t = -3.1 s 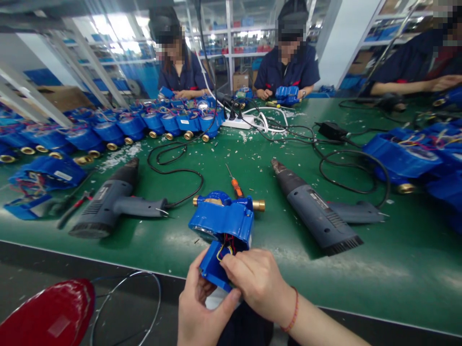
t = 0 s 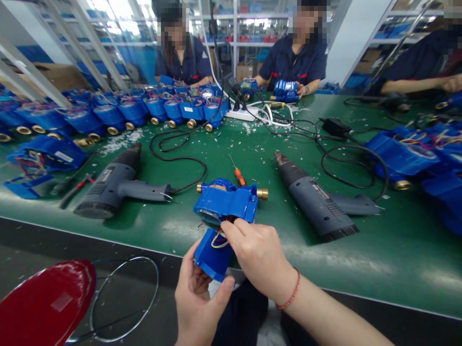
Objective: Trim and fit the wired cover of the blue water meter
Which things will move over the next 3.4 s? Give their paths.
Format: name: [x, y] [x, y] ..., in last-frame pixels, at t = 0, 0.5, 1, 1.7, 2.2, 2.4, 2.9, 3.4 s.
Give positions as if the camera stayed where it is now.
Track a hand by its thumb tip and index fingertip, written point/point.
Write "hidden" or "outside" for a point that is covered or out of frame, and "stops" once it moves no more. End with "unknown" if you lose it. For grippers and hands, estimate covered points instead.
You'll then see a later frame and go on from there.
left hand: [233, 268]/[203, 243] [203, 277]/[190, 239] [196, 276]/[195, 236] [193, 268]/[199, 234] [203, 263]/[200, 236] [207, 268]/[202, 234] [222, 275]/[208, 238] [220, 281]/[206, 242]
right hand: [230, 232]/[224, 231] [242, 216]/[237, 218] [235, 238]/[218, 227] [231, 245]/[227, 239] [247, 231]/[246, 246] [246, 233]/[242, 243] [230, 229]/[227, 240] [226, 248]/[222, 248]

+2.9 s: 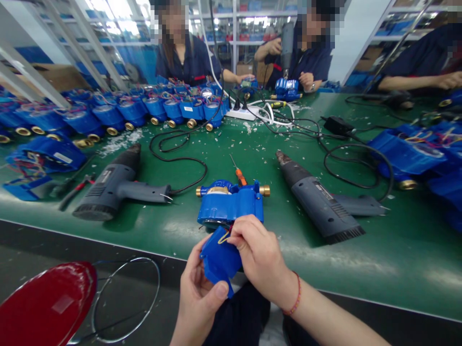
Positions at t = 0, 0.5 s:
right hand: [233, 232]/[230, 242] [229, 252]/[225, 250]

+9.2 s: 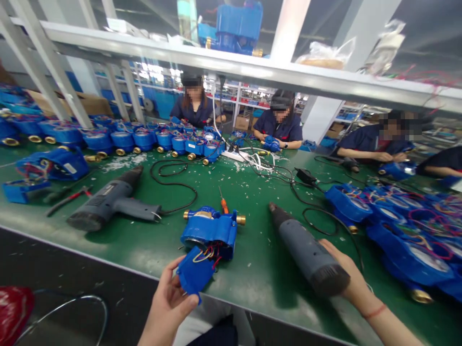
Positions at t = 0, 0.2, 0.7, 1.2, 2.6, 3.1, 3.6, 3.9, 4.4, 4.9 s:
blue wired meter cover: [196, 271] [195, 273] [195, 275] [194, 274] [196, 279] stops
grey heat gun: [308, 252] [287, 242] [283, 239] stops
left hand: [200, 290]/[183, 260] [203, 291]/[184, 262] [209, 293]/[186, 267] [211, 290]/[186, 268] [201, 294]/[185, 269] [204, 293]/[186, 271] [202, 291]/[187, 268] [200, 293]/[186, 266] [197, 302]/[186, 269] [209, 298]/[190, 269]
right hand: [315, 255]/[308, 249] [306, 248]/[293, 237] [214, 270]/[209, 260] [204, 265]/[201, 263] [218, 249]/[217, 249] [216, 251]/[212, 256] [217, 244]/[214, 249] [216, 243]/[214, 248] [212, 264]/[213, 258] [212, 265]/[210, 264]

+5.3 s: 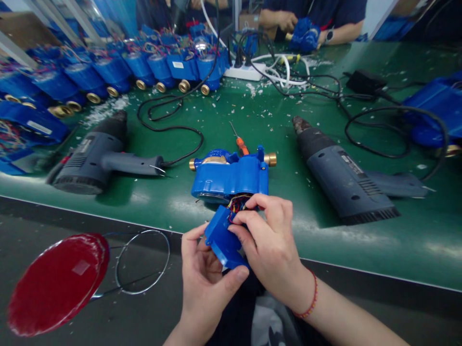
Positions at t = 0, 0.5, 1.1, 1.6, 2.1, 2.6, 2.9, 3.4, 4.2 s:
blue wired meter cover: [224, 240] [225, 239] [226, 237] [227, 241] [226, 238] [213, 235] [217, 235] [217, 238] [218, 244]
left hand: [247, 264]/[213, 229] [247, 265]/[213, 229] [241, 260]/[211, 227] [250, 264]/[213, 234] [244, 261]/[214, 229] [196, 252]/[197, 224] [212, 257]/[204, 225] [218, 261]/[202, 222] [229, 265]/[204, 230]
right hand: [236, 221]/[236, 222] [238, 223]/[235, 229] [244, 214]/[239, 224] [241, 219]/[240, 231] [240, 216]/[238, 227] [254, 222]/[246, 219] [239, 230]/[237, 223] [244, 230]/[243, 224] [232, 226]/[226, 223]

